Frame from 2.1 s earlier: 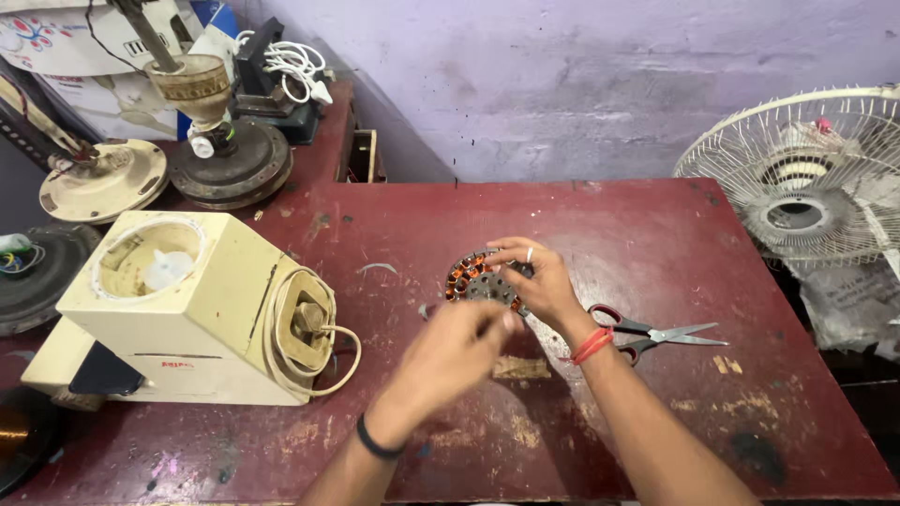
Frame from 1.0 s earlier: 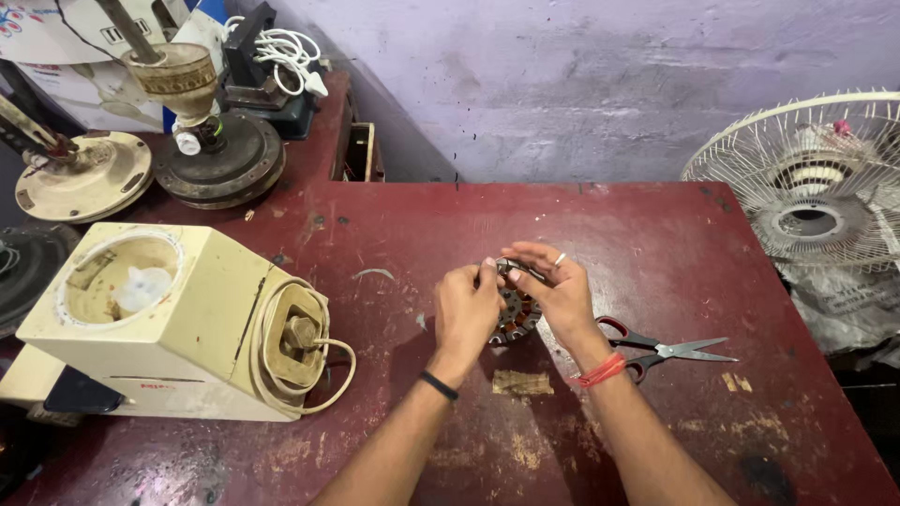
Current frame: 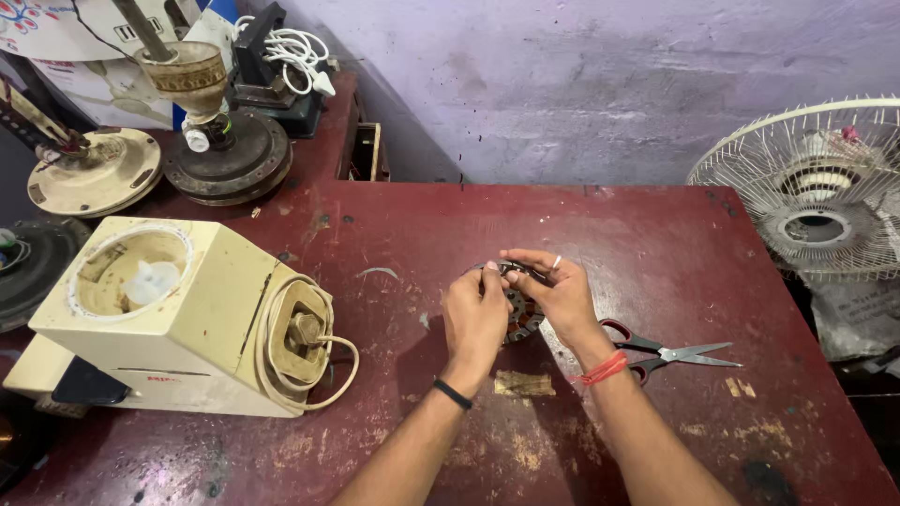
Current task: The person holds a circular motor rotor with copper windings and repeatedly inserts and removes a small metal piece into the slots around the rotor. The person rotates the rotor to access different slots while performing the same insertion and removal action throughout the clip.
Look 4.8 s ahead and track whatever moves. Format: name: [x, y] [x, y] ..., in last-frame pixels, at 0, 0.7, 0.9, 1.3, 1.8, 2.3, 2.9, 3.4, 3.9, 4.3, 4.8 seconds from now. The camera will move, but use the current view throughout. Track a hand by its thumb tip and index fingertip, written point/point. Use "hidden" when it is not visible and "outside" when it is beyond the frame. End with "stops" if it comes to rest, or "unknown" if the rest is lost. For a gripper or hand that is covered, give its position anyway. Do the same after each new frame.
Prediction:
small thin metal piece: [499, 268] [502, 276] [504, 278] [505, 289] [502, 306] [503, 302] [495, 312] [494, 320] [490, 344] [493, 317] [497, 282]
left hand: [490, 263]/[505, 286] [498, 268]/[511, 293] [504, 273]/[514, 300] [503, 288]/[512, 310] [504, 309]/[512, 322] [504, 304]/[514, 320] [489, 321]/[505, 313] [485, 330]/[505, 328] [479, 364]/[499, 369] [495, 328]/[476, 326] [495, 287]/[494, 284]

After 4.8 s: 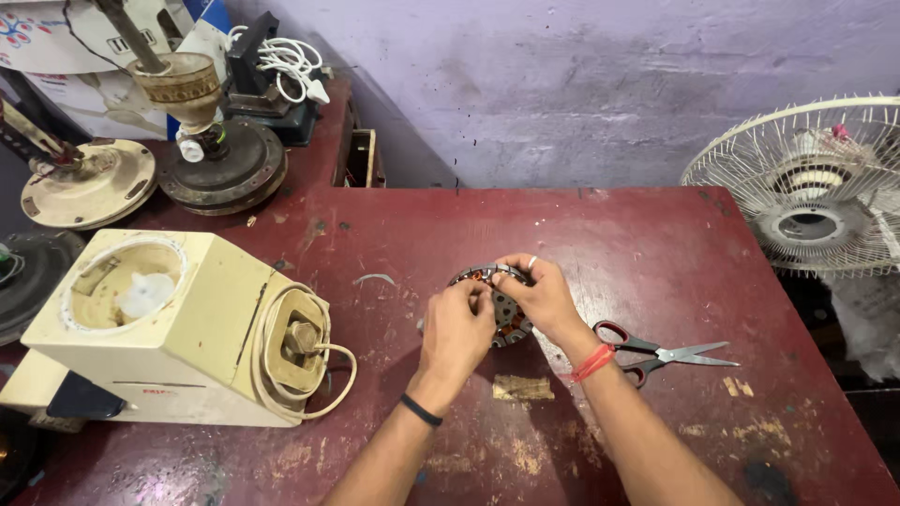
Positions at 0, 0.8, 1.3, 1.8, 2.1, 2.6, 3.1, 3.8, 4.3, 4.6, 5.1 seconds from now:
small thin metal piece: [488, 287] [478, 351] [485, 332] [492, 311] [490, 343] [507, 386] [472, 285] [486, 274] [489, 282] [490, 300] [488, 318]
left hand: [486, 291]/[486, 289] [467, 375]/[477, 372] [479, 372]/[478, 370] [487, 318]/[498, 319] [485, 360]/[497, 365] [514, 400]/[522, 402] [465, 285]/[478, 299] [477, 267]/[487, 292] [486, 283]/[495, 307] [490, 301]/[497, 322] [488, 321]/[493, 338]

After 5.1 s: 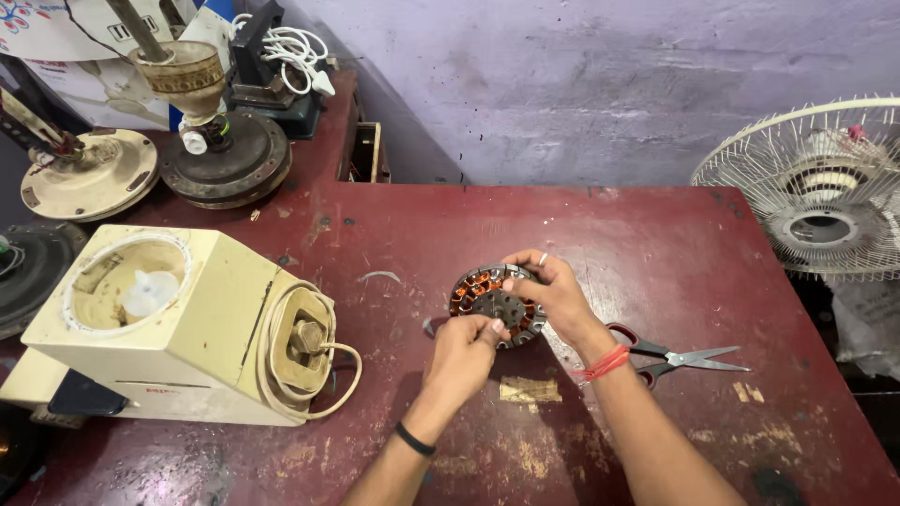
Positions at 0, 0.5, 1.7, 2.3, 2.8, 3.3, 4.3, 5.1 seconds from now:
small thin metal piece: [499, 319] [495, 327] hidden hidden hidden hidden [514, 396] [502, 276]
left hand: [499, 322]/[503, 339] [495, 335]/[500, 350] [498, 272]/[499, 249] [496, 278]/[496, 257] [499, 276]/[498, 257] [494, 303]/[468, 279] [506, 406]/[514, 420] [493, 273]/[503, 297]
right hand: [508, 285]/[504, 266] [506, 281]/[501, 268] [514, 279]/[509, 265] [505, 281]/[502, 271] [513, 277]/[506, 267] [509, 281]/[505, 271] [492, 304]/[492, 287] [521, 282]/[516, 280]

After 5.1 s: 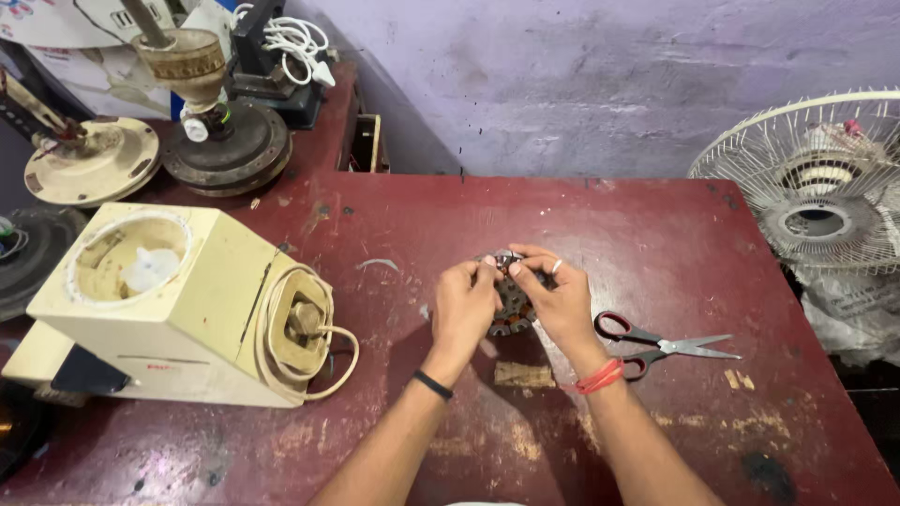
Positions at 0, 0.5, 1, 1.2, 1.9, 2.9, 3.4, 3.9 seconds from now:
small thin metal piece: [496, 261] [498, 258] [499, 260] [499, 259] [499, 261] [492, 286] [495, 300] [501, 342]
left hand: [488, 258]/[497, 282] [494, 253]/[503, 279] [493, 256]/[501, 283] [496, 254]/[504, 280] [496, 253]/[504, 283] [489, 290]/[495, 289] [489, 301]/[496, 301] [496, 349]/[506, 351]
right hand: [515, 267]/[510, 266] [510, 269]/[512, 246] [514, 266]/[511, 249] [517, 266]/[513, 248] [517, 265]/[511, 251] [504, 273]/[492, 256] [507, 271]/[497, 255] [506, 269]/[500, 260]

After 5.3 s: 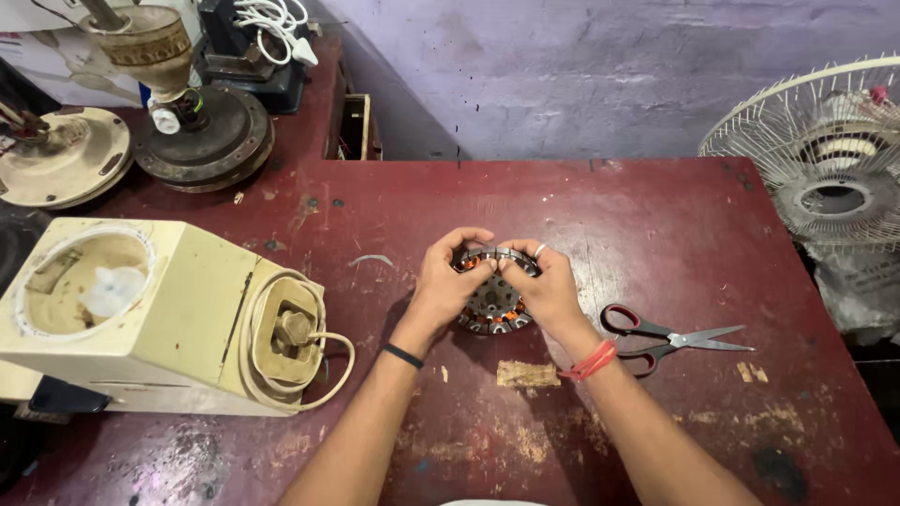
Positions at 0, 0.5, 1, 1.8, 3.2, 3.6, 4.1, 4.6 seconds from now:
round motor rotor with copper windings: [494, 290] [497, 292] [509, 289] stops
left hand: [494, 265]/[491, 242] [491, 267]/[487, 239] [507, 261]/[508, 235] [488, 290]/[472, 272] outside [483, 320]/[459, 338] [501, 310]/[497, 316] [508, 260]/[505, 276]
right hand: [500, 262]/[497, 254] [503, 262]/[500, 252] [517, 262]/[513, 249] [519, 264]/[515, 255] [516, 261]/[512, 253] [517, 265]/[514, 256] [516, 268]/[514, 246] [514, 281]/[510, 268]

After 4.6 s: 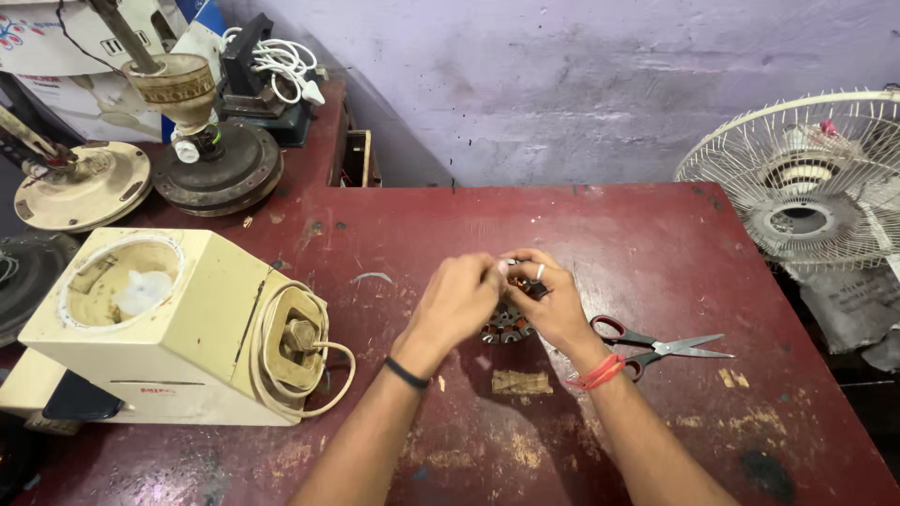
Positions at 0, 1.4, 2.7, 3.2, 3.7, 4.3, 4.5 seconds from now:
small thin metal piece: [505, 268] [492, 263] [497, 282] [496, 290] [495, 286] [496, 307] [494, 329]
left hand: [498, 264]/[496, 280] [487, 264]/[479, 252] [494, 289]/[496, 293] [490, 296]/[495, 297] [491, 291]/[493, 293] [490, 316]/[498, 315] [483, 344]/[496, 343]
right hand: [505, 287]/[501, 276] [507, 276]/[504, 254] [515, 273]/[501, 264] [513, 279]/[498, 260] [509, 275]/[502, 265] stops

